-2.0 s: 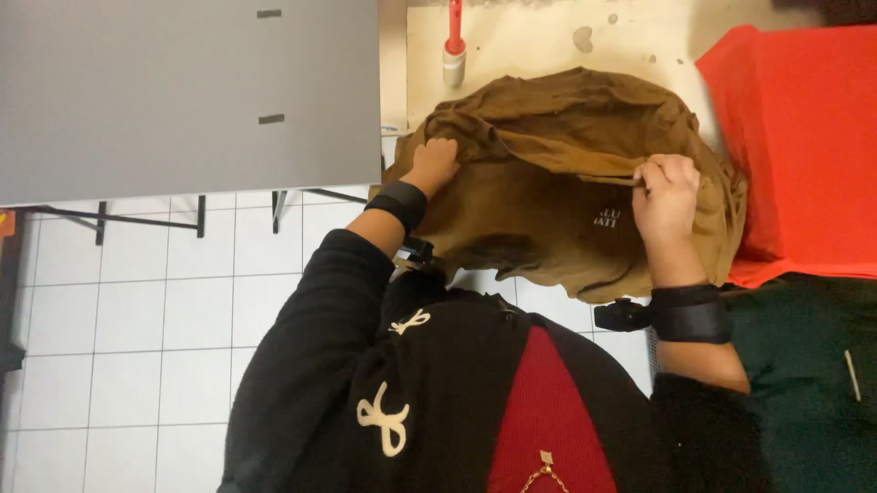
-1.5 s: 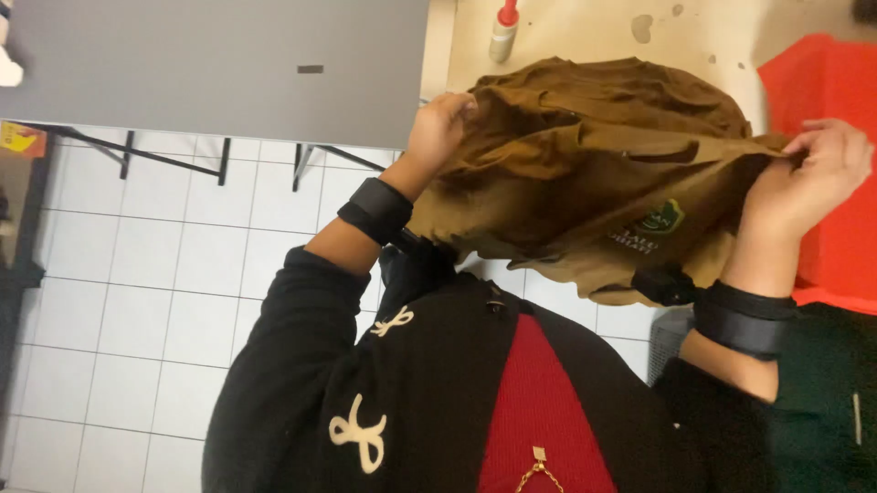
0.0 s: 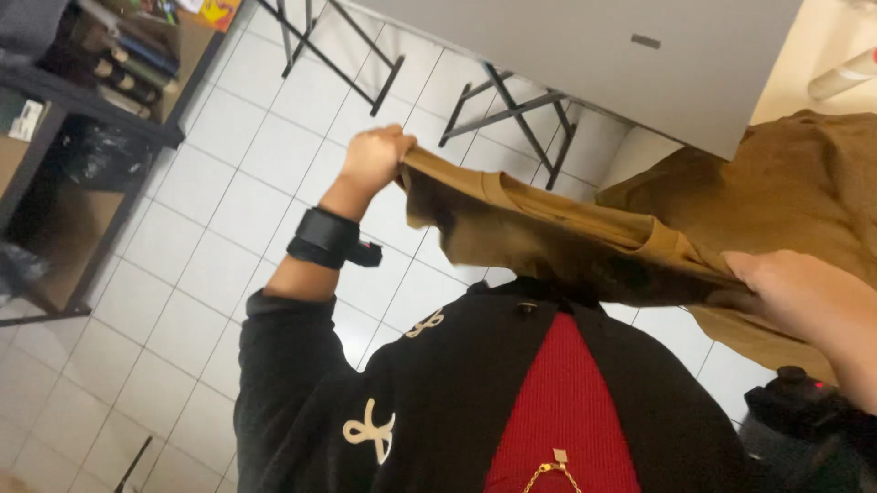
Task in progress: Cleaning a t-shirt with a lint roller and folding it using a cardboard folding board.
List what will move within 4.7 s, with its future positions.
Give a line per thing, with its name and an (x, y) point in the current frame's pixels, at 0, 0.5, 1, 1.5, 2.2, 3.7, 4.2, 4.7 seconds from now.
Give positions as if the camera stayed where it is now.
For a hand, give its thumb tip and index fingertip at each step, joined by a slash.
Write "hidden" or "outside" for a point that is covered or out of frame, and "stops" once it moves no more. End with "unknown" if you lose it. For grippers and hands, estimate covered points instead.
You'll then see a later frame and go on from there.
brown long-sleeved t-shirt: (569, 253) (575, 105) outside (594, 58) (588, 75) (652, 79) (631, 101) (643, 104)
lint roller with red handle: (847, 75) (847, 75) (847, 75) (847, 75) (847, 75) hidden outside (805, 122)
left hand: (403, 154)/(410, 150) outside outside (473, 55)/(509, 24) (394, 12)/outside (461, 118)/(469, 75) (458, 123)/(462, 83) (452, 113)/(466, 93)

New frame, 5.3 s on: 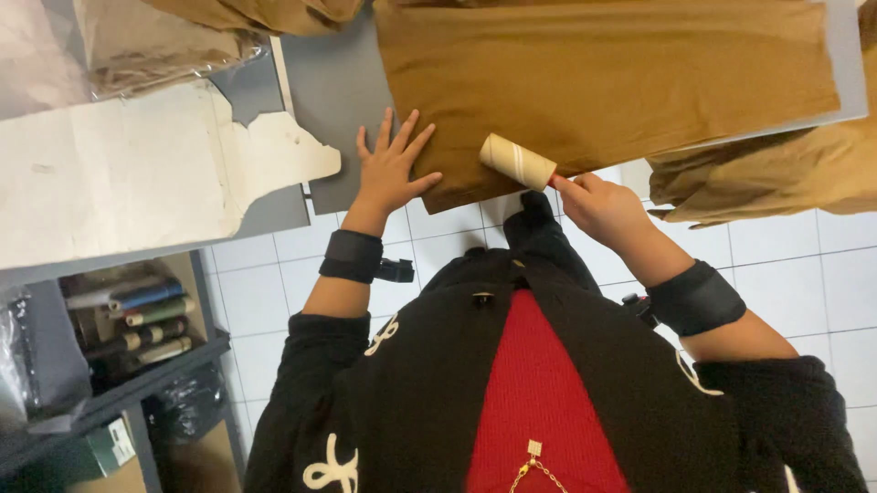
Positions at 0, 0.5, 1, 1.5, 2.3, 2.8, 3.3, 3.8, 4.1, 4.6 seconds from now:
brown long-sleeved t-shirt: (589, 75) (558, 83) (564, 58) (552, 62) (565, 61) (560, 28) (568, 39) (583, 46) (570, 43) (555, 34)
lint roller with red handle: (529, 167) (716, 100) (687, 100) (595, 109) (797, 63) (492, 140) (684, 64) (567, 90) (753, 66) (528, 119)
left hand: (441, 180)/(433, 127) (440, 180)/(416, 119) (436, 174)/(409, 114) (432, 177)/(406, 116) (434, 171)/(409, 111) (432, 169)/(404, 110) (433, 171)/(408, 111) (433, 156)/(408, 108) (439, 168)/(411, 118) (433, 161)/(414, 130)
right hand: (571, 194)/(562, 176) (700, 147)/(704, 144) (684, 145)/(688, 148) (624, 157)/(627, 140) (764, 118)/(786, 104) (519, 180)/(512, 163) (658, 119)/(671, 100) (582, 141)/(586, 123) (728, 112)/(741, 102) (552, 159)/(549, 143)

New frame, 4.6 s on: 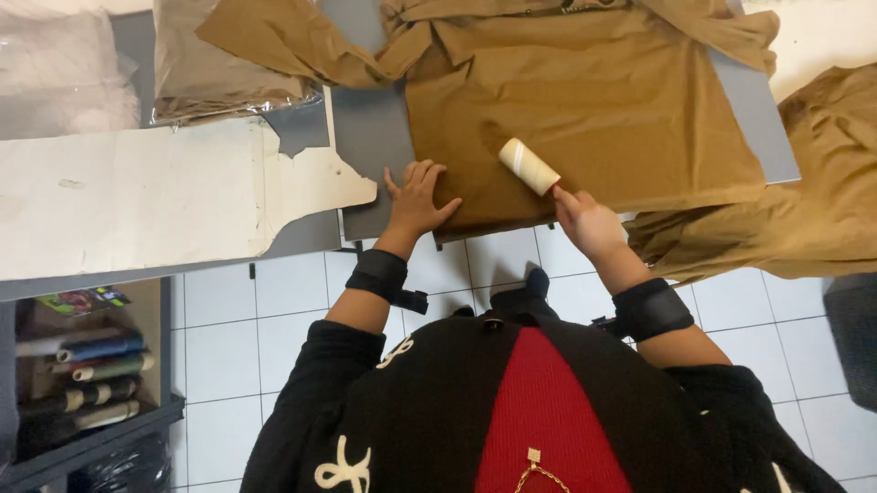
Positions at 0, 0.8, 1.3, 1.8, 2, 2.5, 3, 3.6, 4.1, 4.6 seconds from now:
brown long-sleeved t-shirt: (569, 103) (577, 117) (578, 107) (590, 110) (573, 117) (572, 105) (550, 121) (560, 140) (575, 138) (542, 130)
lint roller with red handle: (536, 173) (490, 186) (731, 131) (774, 139) (761, 145) (781, 127) (493, 200) (484, 169) (709, 142) (711, 174)
left hand: (457, 202)/(441, 175) (463, 210)/(428, 160) (467, 211)/(433, 160) (453, 220)/(425, 173) (444, 230)/(427, 196) (443, 243)/(427, 198) (435, 230)/(421, 184) (442, 240)/(427, 196) (440, 247)/(423, 202) (411, 238)/(393, 201)
right hand: (563, 205)/(561, 191) (520, 218)/(517, 201) (711, 167)/(725, 151) (746, 174)/(785, 174) (744, 179)/(781, 180) (766, 170)/(790, 171) (531, 217)/(528, 196) (506, 203)/(516, 193) (687, 177)/(711, 174) (684, 212)/(715, 211)

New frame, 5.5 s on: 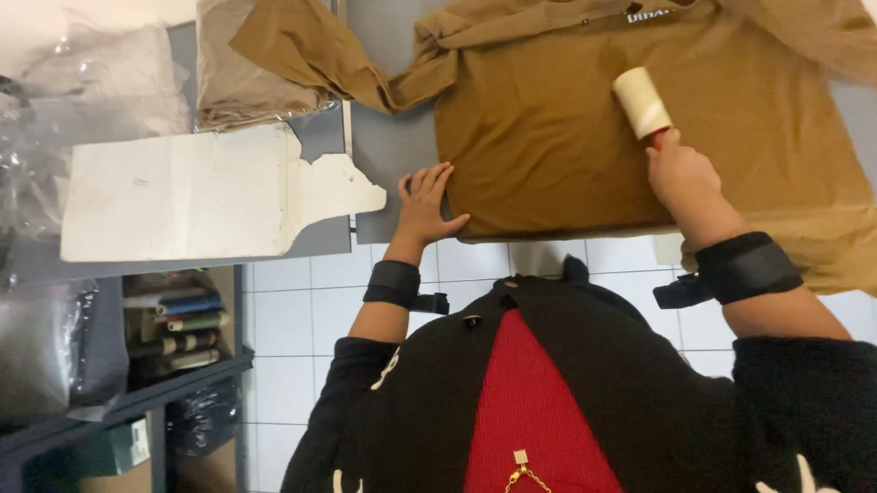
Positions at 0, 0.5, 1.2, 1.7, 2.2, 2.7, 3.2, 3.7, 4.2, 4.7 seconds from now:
brown long-sleeved t-shirt: (623, 123) (616, 140) (629, 134) (657, 153) (655, 156) (658, 154) (644, 123) (615, 91) (597, 108) (594, 130)
lint roller with red handle: (645, 112) (700, 121) (850, 151) (621, 195) (652, 157) (726, 139) outside outside (688, 51) outside
left hand: (465, 220)/(449, 169) (458, 215)/(448, 170) (460, 215)/(448, 221) (493, 223)/(475, 175) (505, 219)/(484, 168) (508, 210)/(486, 164) (488, 197)/(469, 151) (453, 179)/(438, 132) (440, 94)/(450, 55) (415, 88)/(411, 78)
right hand: (648, 152)/(669, 146) (690, 162)/(716, 160) (803, 199)/(860, 191) (660, 230)/(662, 198) (665, 205)/(680, 191) (719, 183)/(739, 178) (867, 128)/outside outside (747, 45)/(731, 31) outside

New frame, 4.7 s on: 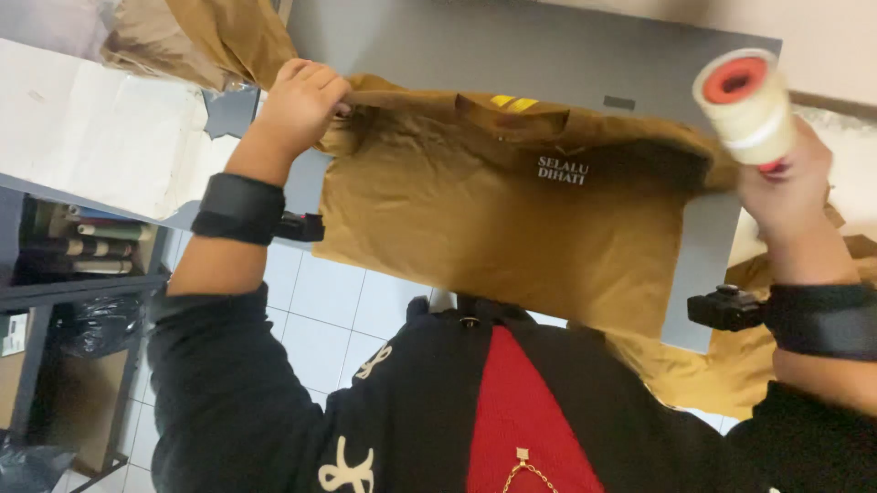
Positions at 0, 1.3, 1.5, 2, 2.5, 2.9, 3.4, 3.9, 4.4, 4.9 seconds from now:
brown long-sleeved t-shirt: (507, 205) (545, 237) (535, 237) (548, 237) (547, 245) (540, 236) (546, 237) (535, 248) (540, 241) (534, 247)
lint roller with red handle: (748, 116) (547, 223) (584, 254) (556, 244) (518, 229) (620, 206) (454, 209) (656, 234) (534, 255) (621, 257)
left hand: (346, 110)/(343, 100) (411, 235)/(401, 193) (411, 238)/(400, 194) (405, 243)/(402, 197) (408, 242)/(403, 194) (407, 241)/(402, 193) (402, 240)/(398, 194) stops
right hand: (740, 151)/(734, 150) (588, 250)/(588, 240) (610, 291)/(613, 289) (563, 288)/(571, 274) (533, 272)/(537, 252) (598, 236)/(617, 220) (478, 249)/(479, 229) (632, 263)/(652, 257) (540, 297)/(547, 283) (626, 295)/(636, 283)

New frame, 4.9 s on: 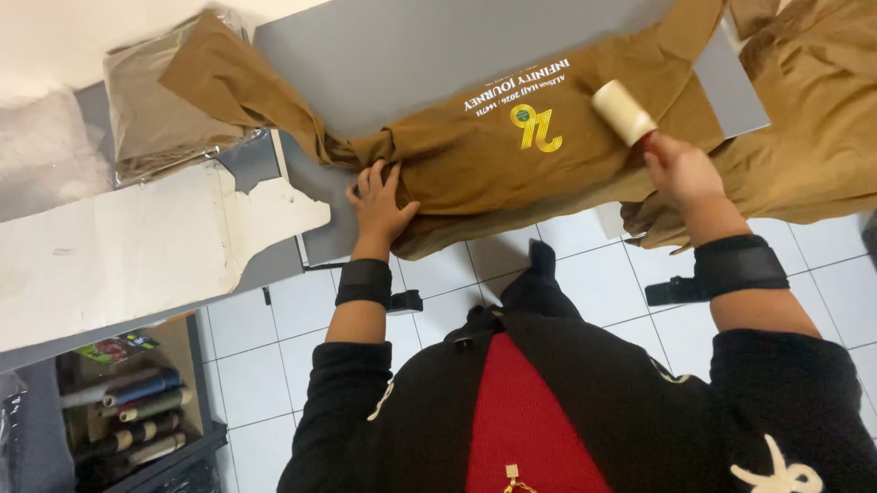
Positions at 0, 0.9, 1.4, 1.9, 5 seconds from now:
brown long-sleeved t-shirt: (541, 151) (535, 149) (525, 156) (519, 162) (548, 99)
lint roller with red handle: (629, 119) outside outside hidden hidden
left hand: (417, 206)/(396, 166) (406, 213)/(385, 177) (406, 211)/(381, 176) (405, 214)/(378, 181) unknown
right hand: (652, 151)/(656, 136) outside outside unknown

